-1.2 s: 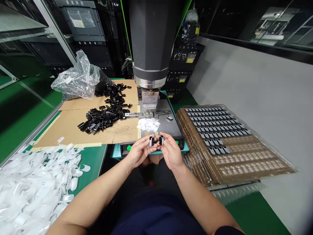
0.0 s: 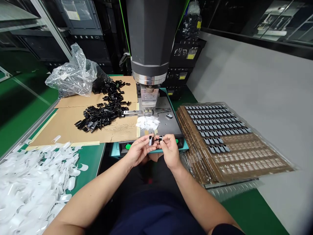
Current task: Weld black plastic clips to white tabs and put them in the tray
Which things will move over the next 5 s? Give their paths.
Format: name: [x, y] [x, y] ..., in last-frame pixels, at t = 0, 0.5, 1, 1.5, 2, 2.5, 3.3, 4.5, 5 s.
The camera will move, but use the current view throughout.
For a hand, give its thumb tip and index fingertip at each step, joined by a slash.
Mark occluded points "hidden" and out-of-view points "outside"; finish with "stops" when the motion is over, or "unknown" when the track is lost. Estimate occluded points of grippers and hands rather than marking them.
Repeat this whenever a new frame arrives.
black clip with white tab: [151, 140] [150, 141] [158, 147] hidden hidden hidden [225, 140] stops
black clip with white tab: [161, 138] [160, 139] [165, 151] [236, 141] [230, 141] stops
left hand: [151, 139]/[154, 135] [150, 139]/[153, 135] [156, 148]/[156, 146] [151, 144]/[152, 144] [150, 144]/[152, 145] [151, 144]/[152, 145] [151, 134]/[151, 125] [142, 137]/[143, 129] [136, 128]/[134, 121]
right hand: [160, 140]/[163, 140] [160, 142]/[163, 135] [163, 153]/[163, 147] [232, 142]/[234, 139] [228, 141]/[232, 139] unknown

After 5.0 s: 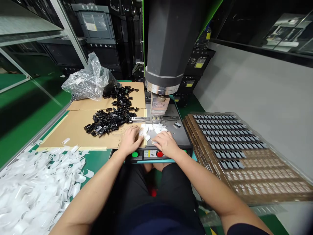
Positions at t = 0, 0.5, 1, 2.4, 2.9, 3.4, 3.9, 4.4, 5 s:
left hand: [143, 136]/[141, 129] [139, 127]/[140, 125] [142, 126]/[145, 123] [158, 136]/[154, 125] [153, 139]/[152, 130] [156, 139]/[155, 135] [167, 140]/[167, 137] [156, 131]/[156, 131] [156, 122]/[157, 121]
right hand: [154, 143]/[153, 141] [154, 145]/[152, 144] [157, 133]/[155, 131] [160, 133]/[161, 123] [170, 134]/[166, 130] [168, 137]/[165, 136] [176, 133]/[173, 133] [177, 132]/[176, 128] [160, 121]/[157, 119]

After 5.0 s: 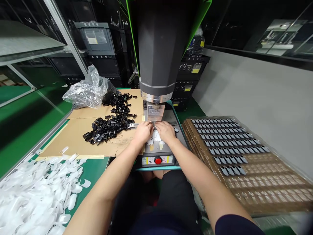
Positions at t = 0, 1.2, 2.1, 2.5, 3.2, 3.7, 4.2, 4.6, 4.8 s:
black plastic clip: hidden [94, 137] [128, 142] [125, 145] [142, 130] [152, 125] stops
black plastic clip: hidden hidden [132, 142] [130, 143] [157, 124] stops
left hand: [153, 128]/[154, 127] [101, 138]/[99, 132] [130, 145]/[130, 137] [130, 148]/[130, 146] [142, 132]/[144, 130] [152, 127]/[153, 124] [141, 146]/[139, 133] [132, 161]/[135, 143] [142, 153]/[138, 136]
right hand: [157, 127]/[154, 125] [155, 137]/[158, 125] [155, 138]/[155, 127] [134, 141]/[129, 139] [159, 126]/[158, 124] [157, 128]/[155, 123] [177, 144]/[175, 135] [182, 157]/[180, 145] [173, 152]/[174, 139]

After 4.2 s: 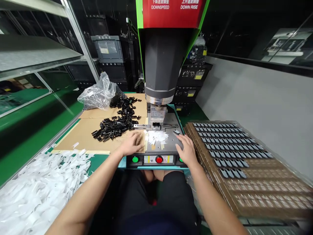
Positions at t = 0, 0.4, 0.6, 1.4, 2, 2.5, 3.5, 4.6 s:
black plastic clip: [155, 124] [155, 124] [155, 124] [155, 124] [155, 124] [153, 124] [160, 155] [162, 157]
black plastic clip: [158, 124] [158, 124] [158, 124] [158, 124] [158, 124] [160, 124] [164, 154] [171, 159]
left hand: [143, 145]/[142, 133] [135, 159]/[138, 143] [145, 152]/[141, 136] [157, 144]/[151, 132] [153, 135]/[149, 126] [156, 126]/[156, 123] [162, 159]/[159, 153] [159, 157]/[161, 152]
right hand: [177, 144]/[176, 136] [182, 158]/[181, 146] [174, 152]/[175, 140] [158, 141]/[160, 131] [168, 132]/[168, 124] [158, 126]/[158, 124] [162, 157]/[164, 151] [166, 162]/[168, 153]

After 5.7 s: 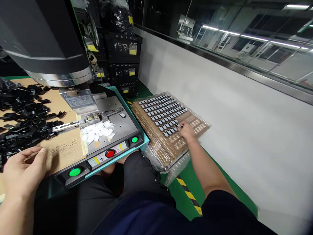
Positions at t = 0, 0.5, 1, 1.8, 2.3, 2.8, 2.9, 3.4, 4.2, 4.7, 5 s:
black plastic clip: hidden hidden hidden hidden hidden hidden hidden hidden hidden [41, 148] [30, 153]
black plastic clip: hidden hidden hidden hidden hidden hidden hidden hidden hidden [50, 142] [56, 137]
black plastic clip: hidden hidden hidden hidden hidden hidden hidden hidden [48, 142] [35, 149] [35, 149]
right hand: [178, 128]/[180, 125] [183, 125]/[183, 121] [170, 123]/[170, 119] [120, 134]/[117, 134] [120, 131]/[119, 133] [105, 114]/[102, 115] [101, 114]/[96, 114] [101, 117]/[92, 114] [104, 118]/[92, 112] [62, 140]/[65, 133] [61, 139]/[62, 135]

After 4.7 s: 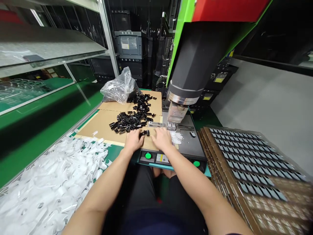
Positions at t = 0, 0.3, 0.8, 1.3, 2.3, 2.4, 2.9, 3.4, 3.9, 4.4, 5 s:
black plastic clip: [142, 133] [138, 133] [141, 133] [170, 125] stops
black plastic clip: [145, 132] [148, 130] [157, 130] [174, 126] [176, 126] [176, 126] [176, 126] [176, 126] [176, 126] [178, 126] [185, 135]
left hand: [143, 136]/[142, 131] [139, 135]/[138, 132] [140, 133]/[140, 132] [171, 127]/[171, 125] [147, 155]/[155, 146] [148, 155]/[155, 145] [154, 155]/[156, 145] [149, 141]/[147, 135] [167, 129]/[164, 122] [170, 126]/[171, 125] [174, 125]/[172, 124]
right hand: [152, 134]/[154, 131] [150, 133]/[151, 131] [160, 132]/[158, 130] [175, 128]/[175, 126] [200, 164]/[196, 152] [200, 164]/[195, 152] [197, 163]/[195, 152] [190, 155]/[189, 146] [178, 130]/[180, 123] [176, 127]/[175, 124] [182, 138]/[182, 134]

